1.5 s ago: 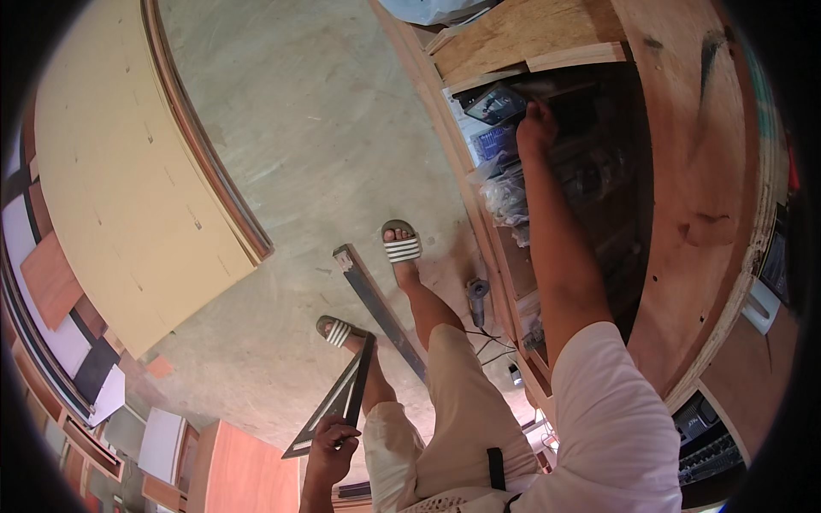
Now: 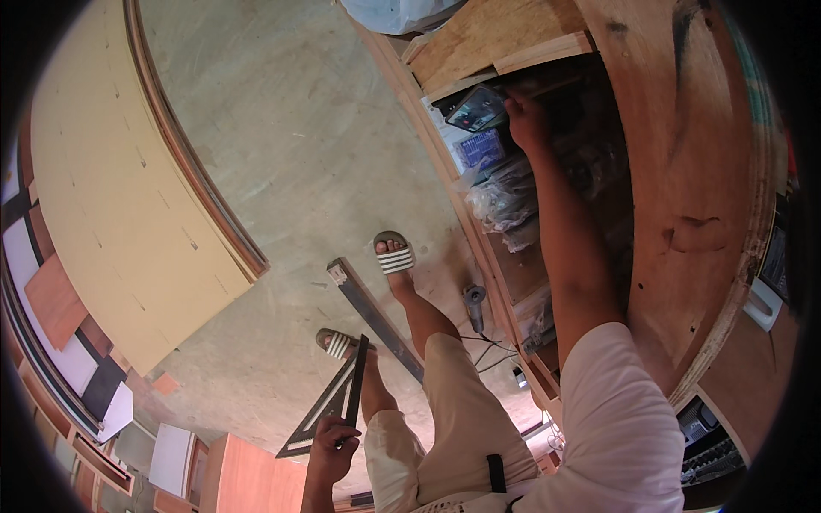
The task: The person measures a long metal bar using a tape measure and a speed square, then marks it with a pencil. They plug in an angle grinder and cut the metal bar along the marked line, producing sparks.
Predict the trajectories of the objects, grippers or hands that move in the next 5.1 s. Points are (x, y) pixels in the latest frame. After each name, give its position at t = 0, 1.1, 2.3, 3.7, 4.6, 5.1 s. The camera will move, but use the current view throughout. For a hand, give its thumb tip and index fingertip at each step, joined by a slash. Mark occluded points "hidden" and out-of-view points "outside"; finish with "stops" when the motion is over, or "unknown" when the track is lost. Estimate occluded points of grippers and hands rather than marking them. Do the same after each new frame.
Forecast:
smartphone: (477, 109) (461, 110) (451, 102) (452, 109) stops
black speed square: (332, 403) (330, 402) (328, 398) (437, 490) (407, 400) (417, 396)
left hand: (356, 443)/(358, 435) (356, 440)/(356, 433) (356, 437)/(356, 430) (438, 498)/(446, 490) (431, 390)/(430, 385) (453, 388)/(449, 384)
right hand: (505, 97)/(506, 87) (488, 102)/(488, 94) (471, 102)/(476, 89) (436, 499)/(442, 494) (407, 414)/(407, 410) (417, 399)/(415, 396)

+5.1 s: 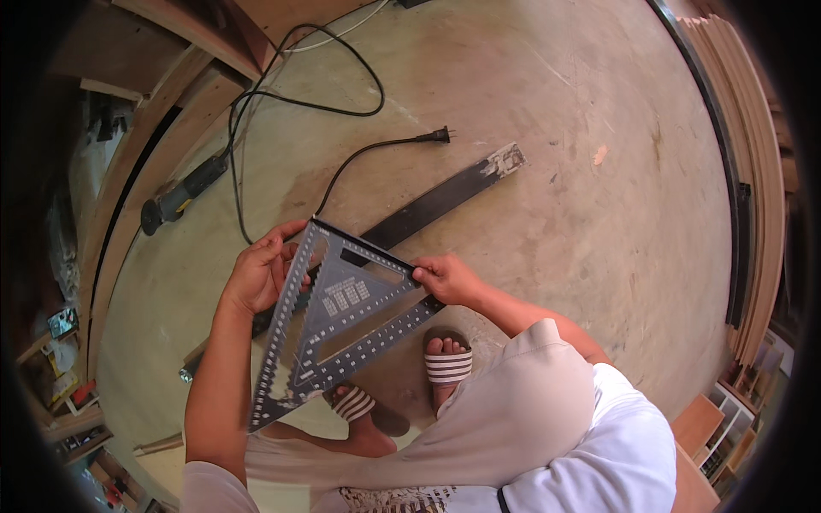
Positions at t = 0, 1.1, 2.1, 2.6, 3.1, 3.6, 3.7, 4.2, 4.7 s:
black speed square: (336, 308) (275, 294) (273, 352) (289, 367) (289, 363) (287, 352) (283, 345) (382, 308) (389, 321)
long dark metal bar: (353, 255) (353, 255) (339, 265) (351, 277) (364, 267) (359, 266) (355, 260) (347, 261) (331, 269)
left hand: (278, 230)/(304, 223) (222, 247)/(225, 254) (240, 340)/(235, 322) (270, 371)/(263, 351) (269, 363)/(261, 346) (250, 340)/(243, 327) (242, 330)/(237, 322) (345, 307)/(330, 297) (351, 317)/(342, 312)
right hand: (415, 275)/(412, 275) (490, 199)/(495, 185) (466, 200)/(444, 170) (472, 205)/(462, 189) (471, 205)/(463, 191) (471, 203)/(461, 187) (466, 201)/(454, 180) (473, 199)/(458, 165) (471, 198)/(457, 166)

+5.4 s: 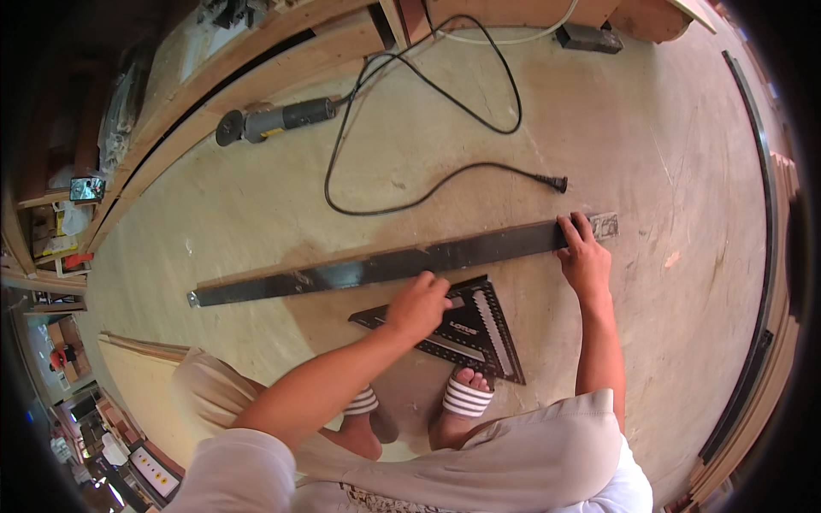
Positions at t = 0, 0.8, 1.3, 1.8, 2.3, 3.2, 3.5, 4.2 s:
black speed square: (462, 328) (483, 314) (491, 307) stops
yellow and black tape measure: hidden hidden hidden hidden (314, 211) (331, 252) (411, 249) (546, 231)
left hand: (447, 303)/(443, 291) (502, 283)/(502, 274) unknown
right hand: (562, 252)/(562, 218) (522, 324)/(547, 308) (574, 302)/(591, 281) (694, 383)/(711, 360) (277, 194)/(325, 177) (332, 269)/(344, 247) (417, 255)/(435, 249) (529, 236)/(533, 233)

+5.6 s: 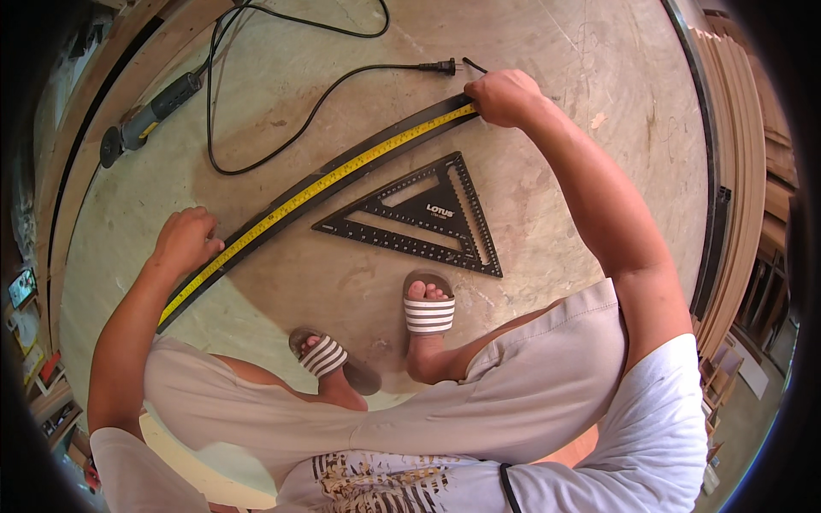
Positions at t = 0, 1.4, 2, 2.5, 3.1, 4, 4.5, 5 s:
black speed square: (426, 218) (426, 218) (426, 218) (426, 218) (426, 218) (343, 185) (354, 207) (353, 206)
yellow and black tape measure: (485, 103) (529, 170) (507, 256) (545, 221) (545, 214) (547, 221) stops
left hand: (216, 248)/(207, 240) (197, 191)/(201, 187) (431, 238)/(428, 213) (471, 270)/(491, 248) (373, 206)/(366, 192) (281, 166)/(280, 163) (314, 194)/(297, 175) (326, 201)/(301, 166)
right hand: (482, 101)/(480, 101) (516, 182)/(517, 169) (486, 253)/(487, 244) (532, 216)/(529, 211) (546, 190)/(548, 193) (435, 221)/(435, 203) (422, 224)/(417, 201) (405, 198)/(399, 181)

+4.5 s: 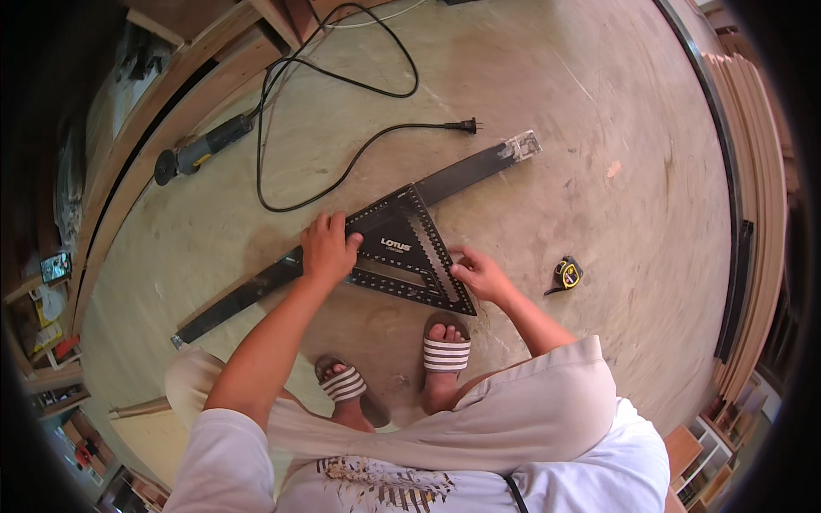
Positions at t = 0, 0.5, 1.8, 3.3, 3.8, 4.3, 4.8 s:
yellow pencil: hidden hidden (423, 191) (441, 218) (428, 193) (433, 207) (445, 233)
right hand: (452, 271)/(449, 250) (437, 246)/(434, 230) (426, 203)/(423, 190) (444, 222)/(447, 219) (431, 199)/(432, 189) (439, 219)/(441, 215) (449, 238)/(454, 234)

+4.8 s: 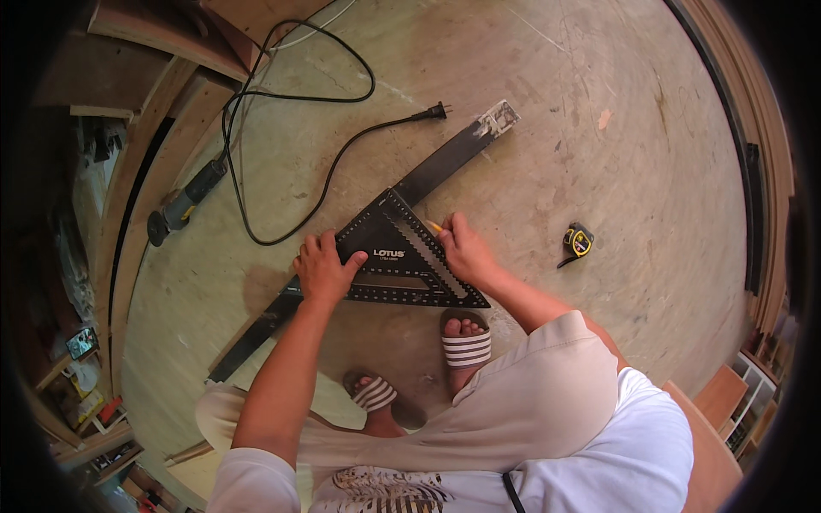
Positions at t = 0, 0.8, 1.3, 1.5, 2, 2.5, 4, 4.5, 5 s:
black speed square: (386, 259) (417, 221) (387, 255) (387, 252) (397, 254) (398, 253) (397, 250) (386, 250) (390, 252)
long dark metal bar: (349, 236) (352, 258) (363, 240) (374, 233) (389, 222) stops
yellow pencil: (437, 228) (482, 201) (440, 229) (438, 225) (451, 234) (448, 236) (456, 243) (442, 198) hidden
left hand: (362, 255)/(330, 232) (307, 318)/(290, 294) (315, 312)/(293, 289) (283, 308)/(265, 293) (370, 258)/(343, 224) (364, 256)/(337, 222) (363, 250)/(334, 218) (367, 257)/(338, 224) (368, 259)/(340, 229)
right hand: (442, 233)/(447, 227) (476, 212)/(480, 202) (440, 237)/(444, 227) (439, 234)/(444, 224) (455, 244)/(458, 236) (453, 251)/(450, 240) (462, 260)/(458, 251) (453, 215)/(447, 199) (445, 223)/(436, 209)

